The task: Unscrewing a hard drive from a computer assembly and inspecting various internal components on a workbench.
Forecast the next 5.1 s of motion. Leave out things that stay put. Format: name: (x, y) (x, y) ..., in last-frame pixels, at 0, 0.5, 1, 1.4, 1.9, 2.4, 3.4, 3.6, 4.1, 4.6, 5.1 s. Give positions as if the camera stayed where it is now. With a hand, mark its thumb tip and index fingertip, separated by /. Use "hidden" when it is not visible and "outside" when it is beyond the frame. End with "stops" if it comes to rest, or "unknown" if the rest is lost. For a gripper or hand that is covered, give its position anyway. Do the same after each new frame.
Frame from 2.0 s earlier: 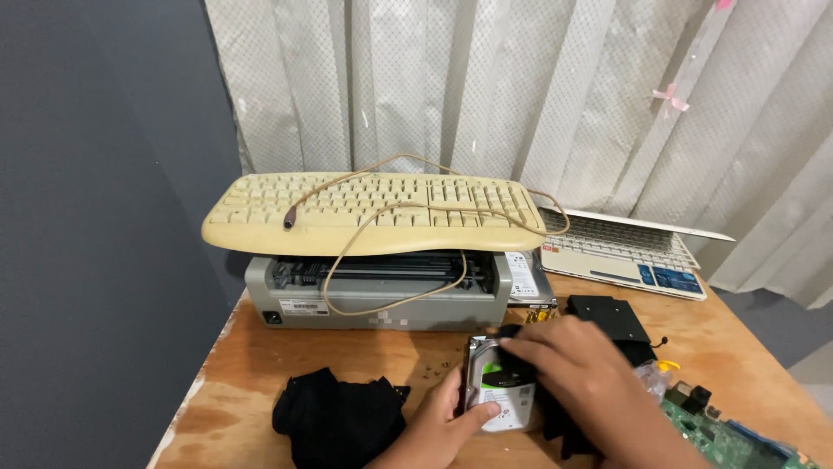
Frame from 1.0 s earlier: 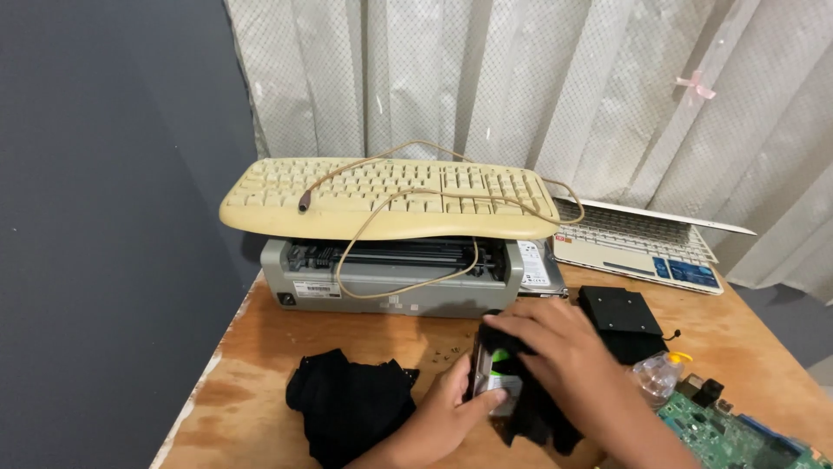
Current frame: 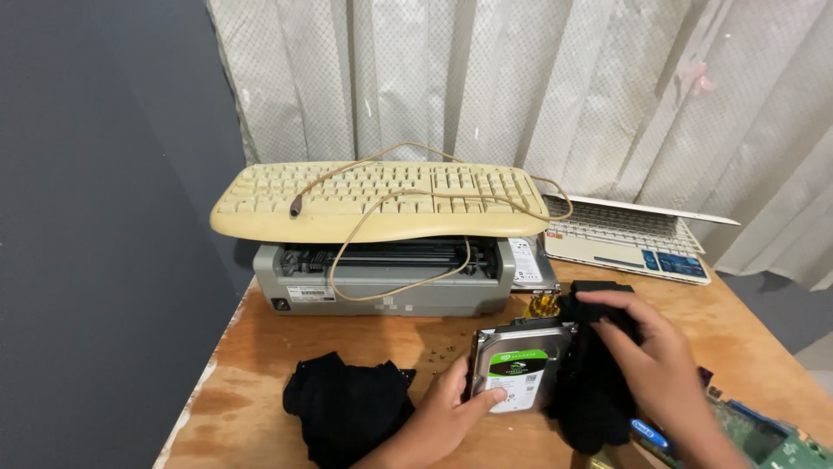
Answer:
hard drive with green and white label: (518, 369) (522, 367) (520, 369) (516, 363) (479, 349) (479, 373) (472, 367) (471, 368) (474, 368) (471, 360) (471, 362)
black cloth: (594, 378) (575, 403) (576, 405) (575, 400) (558, 382) (530, 376) (524, 371) (523, 369) (526, 376) (522, 378) (503, 397)
left hand: (504, 390)/(503, 354) (506, 390)/(503, 355) (504, 391)/(499, 350) (502, 388)/(496, 359) (461, 351)/(462, 343) (460, 347)/(471, 343) (458, 341)/(482, 353) (458, 342)/(482, 354) (461, 344)/(486, 363) (456, 340)/(481, 355) (455, 342)/(479, 350)
right hand: (600, 322)/(581, 298) (579, 340)/(569, 329) (575, 344)/(564, 335) (576, 350)/(564, 329) (568, 357)/(558, 310) (545, 366)/(519, 321) (538, 362)/(514, 323) (539, 365)/(510, 329) (538, 362)/(519, 322) (532, 367)/(504, 335) (532, 410)/(490, 382)

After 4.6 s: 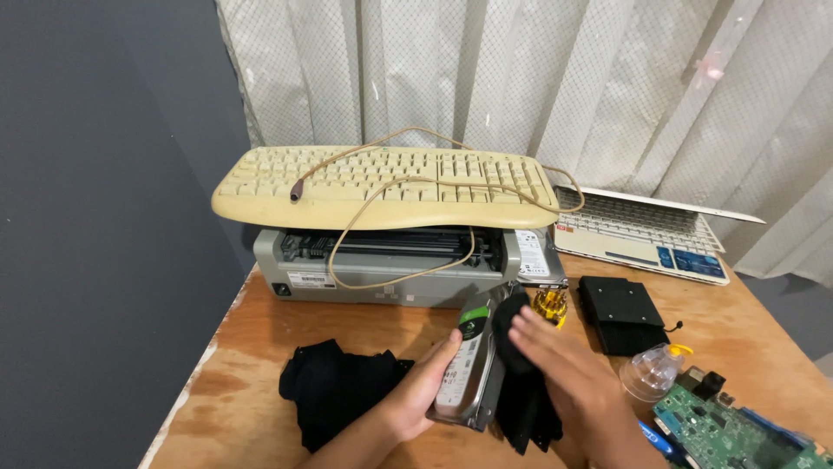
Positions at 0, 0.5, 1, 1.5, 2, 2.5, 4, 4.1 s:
hard drive with green and white label: (474, 356) (474, 357) (471, 343) (471, 349) (478, 365) (473, 344) (480, 335) (480, 337)
black cloth: (525, 378) (504, 397) (488, 385) (489, 397) (525, 387) (480, 387) (559, 368) (564, 374)
left hand: (459, 334)/(484, 350) (458, 336)/(483, 345) (448, 330)/(481, 334) (444, 333)/(474, 343) (456, 339)/(479, 353) (450, 331)/(476, 345) (459, 335)/(477, 329) (456, 336)/(474, 327)
right hand: (536, 367)/(508, 333) (534, 412)/(491, 381) (511, 458)/(476, 402) (527, 420)/(489, 391) (548, 369)/(510, 337) outside/(458, 430) (598, 344)/(579, 288) (601, 342)/(588, 288)

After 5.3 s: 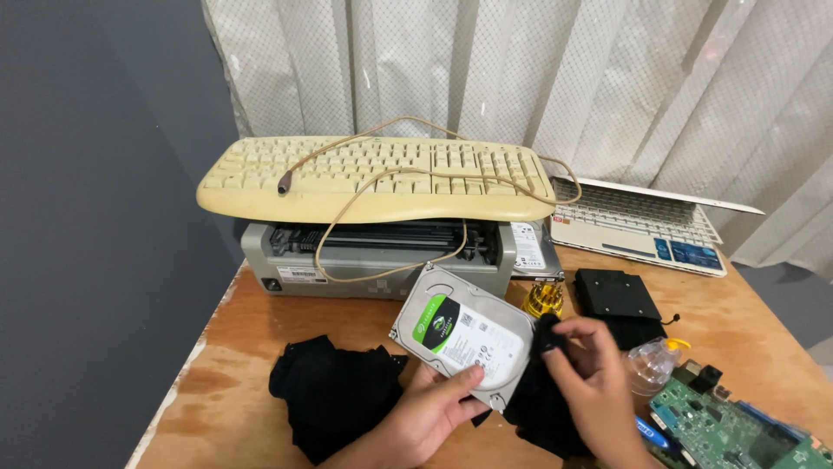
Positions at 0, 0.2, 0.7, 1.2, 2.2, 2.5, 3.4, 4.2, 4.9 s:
hard drive with green and white label: (465, 335) (468, 341) (471, 344) (471, 345) (493, 355) (491, 358) (519, 356) (516, 331) (532, 351)
black cloth: (544, 397) (550, 402) (555, 408) (557, 406) (588, 387) (570, 389) (580, 384) (571, 394) (526, 368)
left hand: (479, 372)/(479, 344) (488, 385)/(489, 358) (488, 389)/(490, 365) (490, 387)/(493, 363) (501, 402)/(506, 376) (503, 406)/(504, 377) (476, 366)/(497, 347) (477, 368)/(476, 333) (511, 417)/(496, 355)
right hand: (550, 349)/(558, 330) (551, 350)/(556, 329) (553, 353)/(550, 332) (551, 345)/(548, 329) (605, 322)/(598, 304) (556, 353)/(547, 336) (555, 340)/(568, 328) (619, 328)/(620, 326) (526, 377)/(509, 347)

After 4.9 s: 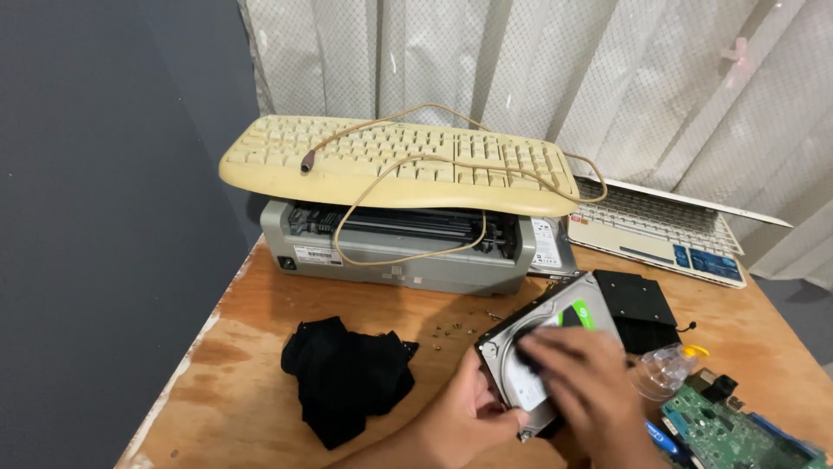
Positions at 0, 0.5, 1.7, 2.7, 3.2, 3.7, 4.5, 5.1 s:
hard drive with green and white label: (549, 349) (554, 351) (547, 341) (552, 335) (540, 337) (571, 348) (556, 347) (540, 340)
black cloth: (544, 365) (545, 367) (554, 352) (584, 325) (563, 345) (584, 397) (649, 337) (587, 311)
left hand: (524, 413)/(512, 350) (522, 412)/(518, 351) (509, 398)/(507, 329) (519, 399)/(512, 322) (514, 396)/(504, 336) (514, 391)/(553, 384) (522, 401)/(501, 358) (522, 401)/(520, 361)
right hand: (543, 374)/(529, 342) (535, 372)/(517, 341) (556, 364)/(530, 331) (603, 321)/(600, 276) (594, 347)/(568, 310) (642, 348)/(621, 282) (702, 317)/(683, 276) (546, 356)/(551, 294)

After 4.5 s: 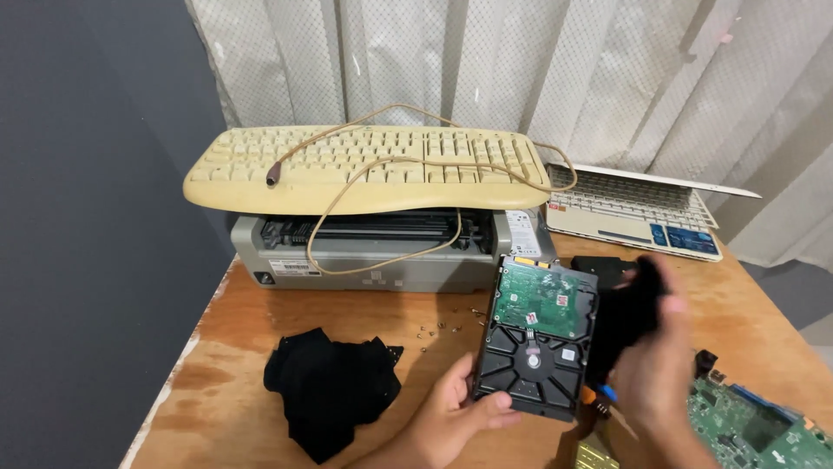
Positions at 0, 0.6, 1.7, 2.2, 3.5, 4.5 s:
hard drive with green and white label: (536, 337) (520, 332) (520, 326) (520, 329) (525, 327) (517, 325)
black cloth: (622, 320) (560, 300) (539, 347) (544, 349) (539, 354) (553, 352)
left hand: (505, 395)/(485, 353) (505, 394)/(503, 354) (500, 388)/(498, 350) (502, 390)/(498, 351) (502, 389)/(501, 349) (501, 390)/(492, 348)
right hand: (669, 296)/(651, 257) (524, 348)/(525, 286) (527, 334)/(524, 313) (517, 343)/(534, 298) (521, 361)/(511, 344) (495, 371)/(486, 357)

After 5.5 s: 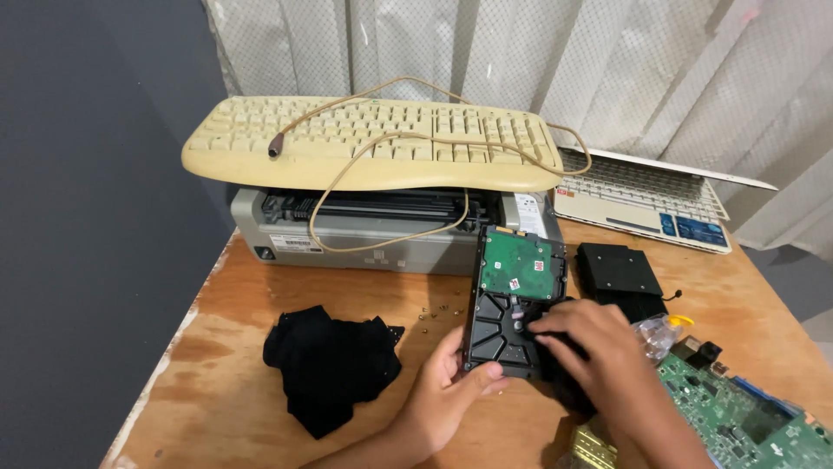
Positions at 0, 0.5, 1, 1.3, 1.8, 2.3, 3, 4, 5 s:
hard drive with green and white label: (515, 305) (505, 295) (532, 313) (515, 302) (520, 303) (521, 302) (524, 305) (527, 311) (437, 285)
black cloth: (562, 358) (558, 356) (611, 349) (577, 363) (587, 365) (579, 357) (588, 353) (620, 330) (538, 382)
left hand: (497, 366)/(493, 331) (486, 355)/(481, 323) (503, 378)/(501, 333) (492, 367)/(487, 326) (499, 368)/(493, 326) (502, 368)/(497, 330) (503, 369)/(501, 332) (493, 367)/(496, 329) (401, 282)/(409, 273)
right hand: (538, 344)/(534, 328) (528, 355)/(525, 329) (626, 305)/(628, 287) (549, 350)/(542, 331) (578, 325)/(559, 307) (563, 331)/(559, 301) (593, 302)/(590, 287) (666, 281)/(665, 269) (537, 410)/(525, 352)

